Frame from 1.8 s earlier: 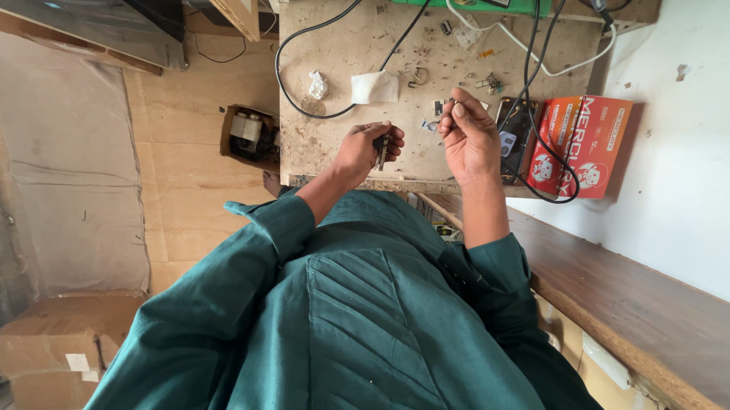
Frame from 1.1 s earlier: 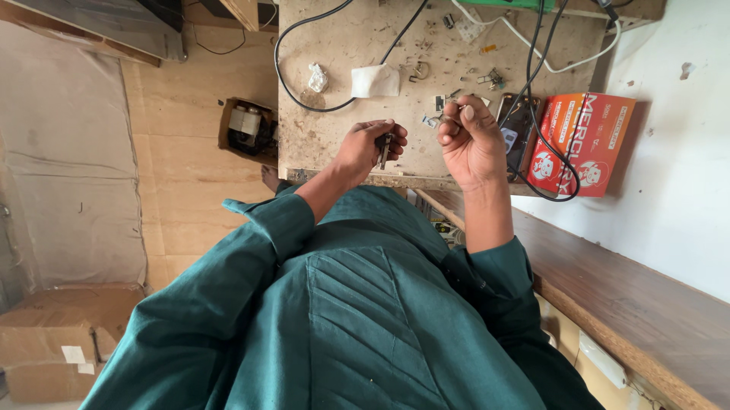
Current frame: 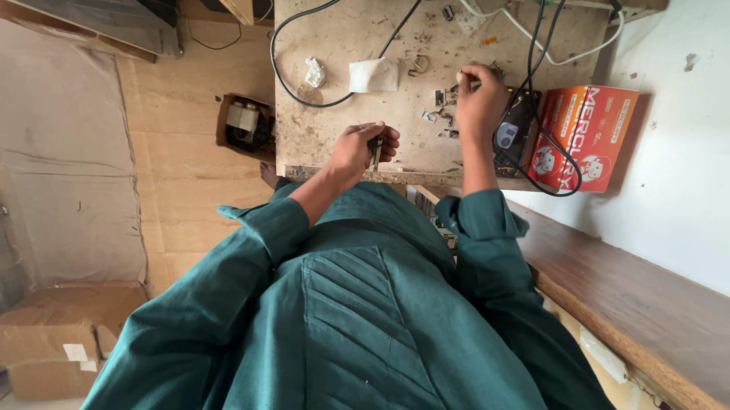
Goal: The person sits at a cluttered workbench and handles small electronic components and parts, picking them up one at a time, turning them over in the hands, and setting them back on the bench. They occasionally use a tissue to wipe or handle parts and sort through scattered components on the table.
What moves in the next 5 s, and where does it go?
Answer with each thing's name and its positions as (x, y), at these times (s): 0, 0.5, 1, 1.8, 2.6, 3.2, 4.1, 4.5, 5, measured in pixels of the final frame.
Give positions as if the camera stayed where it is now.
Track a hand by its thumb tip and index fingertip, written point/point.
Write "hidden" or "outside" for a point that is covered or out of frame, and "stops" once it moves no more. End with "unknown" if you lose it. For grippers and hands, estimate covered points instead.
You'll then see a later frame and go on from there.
small white square part: (483, 97) (483, 97) (483, 97) (483, 97) (483, 97) (483, 97) (483, 97) (478, 105) (474, 110)
left hand: (380, 123)/(393, 136) (392, 117)/(405, 126) (386, 123)/(398, 135) (388, 121)/(399, 135) (391, 113)/(406, 126) (388, 119)/(399, 135) (397, 125)/(408, 143) (381, 122)/(393, 137) (390, 120)/(402, 135)
right hand: (459, 70)/(465, 66) (405, 137)/(405, 129) (473, 86)/(479, 86) (489, 80)/(498, 72) (442, 115)/(446, 101) (499, 83)/(507, 78) (452, 123)/(457, 117) (478, 107)/(492, 98) (473, 108)/(486, 107)

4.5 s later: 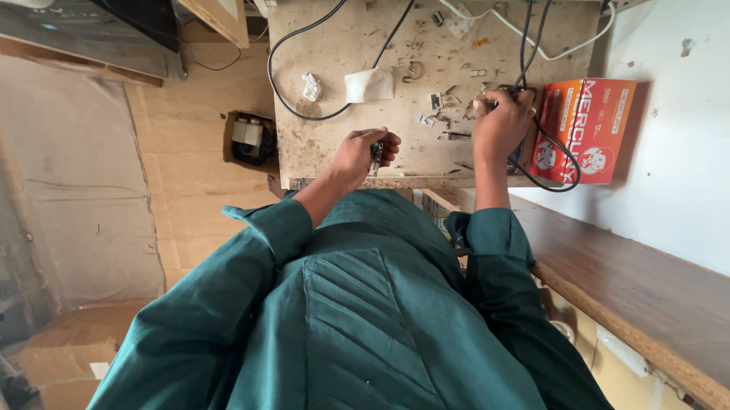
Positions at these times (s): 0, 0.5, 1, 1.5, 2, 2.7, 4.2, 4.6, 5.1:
bunch of dark scrap components: (376, 153) (384, 149) (397, 155) (379, 153) (384, 149) (381, 154) (376, 138) (389, 136) (358, 141)
small square metal connector: (437, 18) (437, 18) (437, 18) (437, 18) (437, 18) (437, 18) (437, 18) (437, 18) (433, 33)
left hand: (382, 129)/(395, 143) (390, 126)/(403, 140) (402, 129)/(416, 146) (386, 127)/(393, 145) (390, 125)/(403, 139) (386, 128)/(396, 144) (377, 115)/(391, 129) (389, 109)/(403, 122) (355, 118)/(370, 130)
right hand: (477, 107)/(490, 97) (472, 108)/(485, 106) (411, 157)/(415, 149) (457, 99)/(462, 95) (464, 105)/(467, 103) (476, 70)/(480, 61) (460, 60)/(468, 61) (410, 109)/(411, 105) (431, 20)/(438, 12)

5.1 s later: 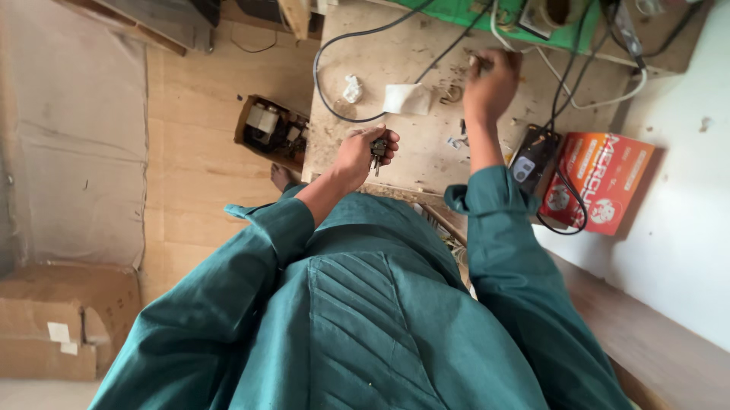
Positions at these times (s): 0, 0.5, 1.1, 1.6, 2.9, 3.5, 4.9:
bunch of dark scrap components: (379, 148) (397, 147) (402, 158) (398, 158) (371, 161) (340, 160) (370, 172)
small square metal connector: (474, 61) (464, 124) (434, 140) (426, 140) (394, 139) (359, 133) (391, 159)
left hand: (380, 125)/(393, 140) (402, 125)/(412, 141) (425, 134)/(422, 143) (417, 138)/(417, 142) (387, 141)/(387, 143) (351, 136)/(353, 139) (381, 157)/(383, 161)
right hand: (473, 49)/(483, 43) (471, 123)/(464, 114) (444, 139)/(440, 130) (444, 140)/(434, 134) (407, 173)/(406, 168) (396, 146)/(395, 141) (466, 167)/(472, 160)

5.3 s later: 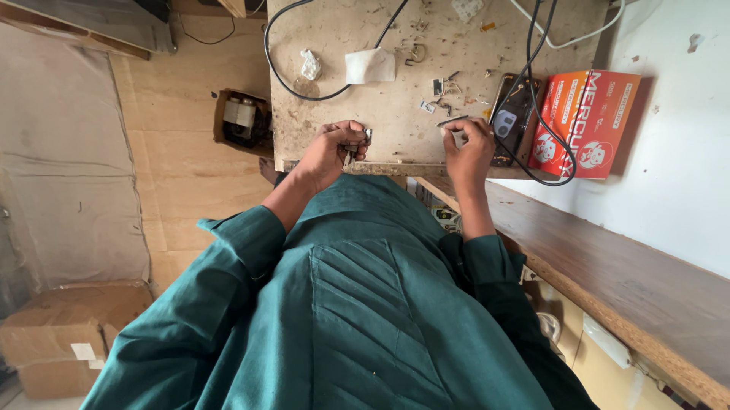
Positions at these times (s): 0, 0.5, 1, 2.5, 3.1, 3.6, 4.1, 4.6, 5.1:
small square metal connector: (367, 136) (379, 130) (371, 136) (357, 125) (357, 125) (357, 125) hidden hidden hidden
thin curved wire piece: hidden hidden (442, 127) (442, 127) (442, 128) (441, 128) (392, 133) (362, 131) (359, 130)
left hand: (357, 135)/(359, 138) (372, 134)/(375, 134) (361, 124)/(371, 128) (227, 151)/(222, 137) (328, 140)/(339, 132) (400, 138)/(405, 135) (388, 131)/(389, 130) (357, 129)/(358, 130) (354, 127)/(353, 130)
right hand: (445, 132)/(450, 128) (383, 135)/(382, 127) (378, 139)/(380, 132) (455, 131)/(457, 126) (454, 128)/(454, 119) (445, 131)/(450, 128) (394, 135)/(395, 122) (362, 134)/(365, 127) (366, 126)/(361, 123)

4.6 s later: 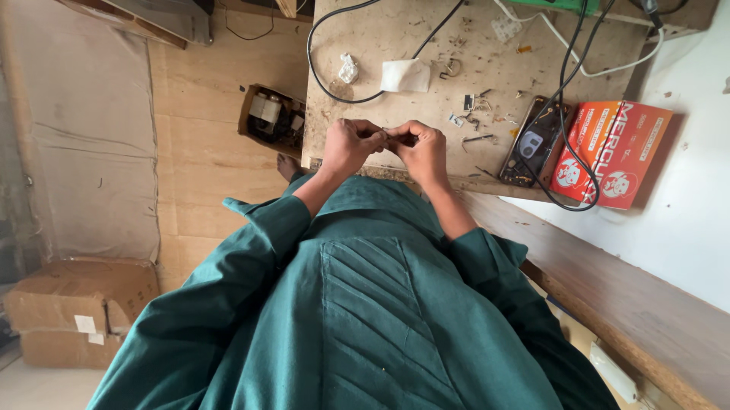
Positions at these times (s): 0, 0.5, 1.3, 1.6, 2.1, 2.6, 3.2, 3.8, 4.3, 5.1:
small square metal connector: hidden hidden hidden (385, 133) (387, 131) (384, 129) (405, 121) (405, 121) hidden hidden
left hand: (381, 135)/(382, 136) (379, 132)/(378, 135) (382, 127)/(379, 128) (369, 127)/(368, 131) (373, 130)/(373, 134) (379, 126)/(381, 126) (407, 110)/(405, 118) (407, 105)/(406, 114) (393, 107)/(395, 108) (375, 124)/(383, 126)
right hand: (386, 140)/(389, 134) (390, 132)/(386, 129) (394, 126)/(391, 120) (392, 131)/(389, 124) (396, 122)/(394, 119) (391, 128)/(390, 121) (412, 117)/(411, 110) (412, 115)/(411, 108) (414, 119)/(411, 119) (404, 132)/(398, 128)

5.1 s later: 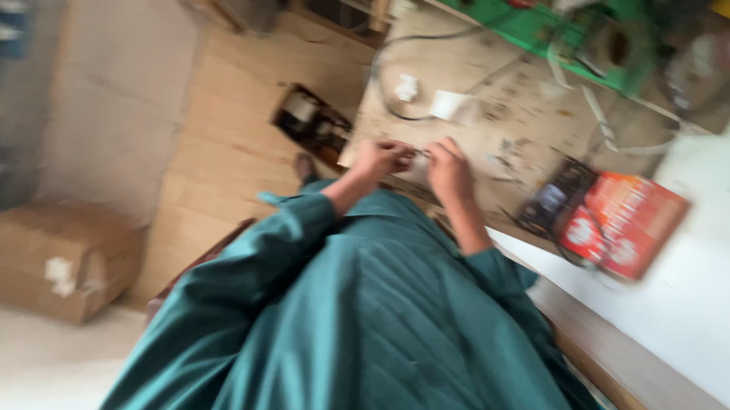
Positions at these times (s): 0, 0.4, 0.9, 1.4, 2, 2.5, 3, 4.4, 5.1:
left hand: (407, 143)/(414, 147) (434, 132)/(435, 137) (435, 136)/(436, 140) (437, 134)/(437, 138) (427, 133)/(432, 140) (393, 116)/(437, 141) (391, 119)/(435, 144) (355, 148)/(383, 153) (342, 157)/(363, 154)
right hand: (434, 157)/(429, 151) (434, 143)/(434, 134) (438, 144)/(441, 138) (442, 139)/(442, 134) (442, 143)/(439, 140) (431, 148)/(423, 146) (445, 147)/(431, 145) (394, 148)/(382, 158) (388, 155)/(386, 154)

